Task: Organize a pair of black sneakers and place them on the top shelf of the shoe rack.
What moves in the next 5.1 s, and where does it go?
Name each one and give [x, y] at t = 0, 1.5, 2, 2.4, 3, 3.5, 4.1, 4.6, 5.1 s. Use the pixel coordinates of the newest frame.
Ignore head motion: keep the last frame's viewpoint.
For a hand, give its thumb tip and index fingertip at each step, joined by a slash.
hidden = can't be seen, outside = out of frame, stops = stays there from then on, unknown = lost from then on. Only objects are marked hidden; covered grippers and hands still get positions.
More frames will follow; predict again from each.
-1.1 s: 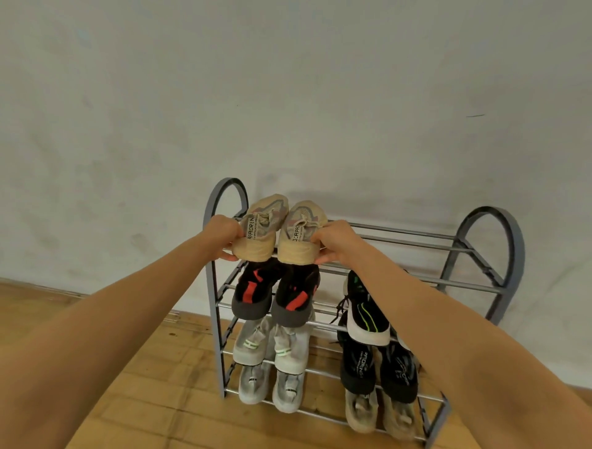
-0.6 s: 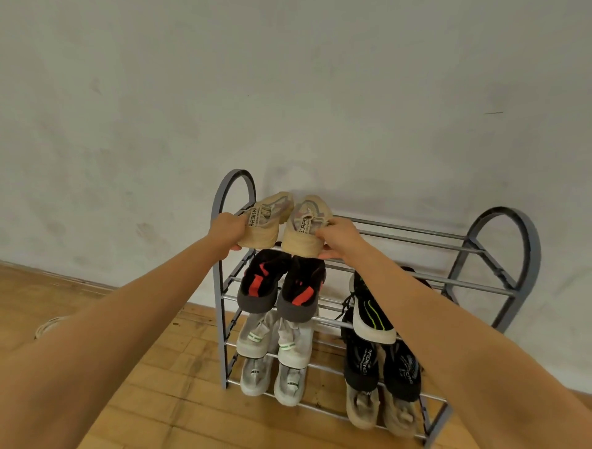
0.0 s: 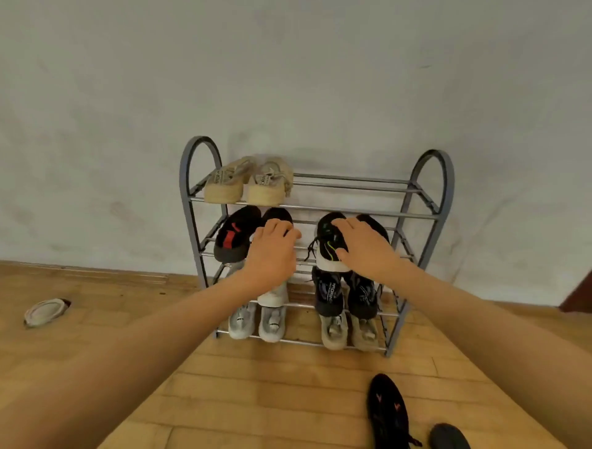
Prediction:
black sneaker with orange marks: [449, 437] outside [370, 390] [337, 396] [334, 417] [346, 404] [406, 295] [385, 186] [360, 163]
black sneaker with orange marks: [388, 414] [388, 414] [388, 414] [379, 424] [375, 427] [388, 412] [462, 306] [433, 192] [402, 168]
left hand: [295, 250]/[301, 232] [364, 448]/[365, 433] [349, 389]/[355, 396] [320, 416]/[318, 394] outside/[314, 441] [330, 447]/[327, 424] [376, 359]/[372, 329] [359, 257]/[351, 232] [338, 198]/[341, 190]
right hand: [341, 248]/[337, 220] [407, 420]/[412, 396] [368, 406]/[363, 387] [384, 428]/[389, 413] outside outside/[392, 436] [441, 357]/[460, 331] [421, 241]/[435, 205] [410, 189]/[406, 187]

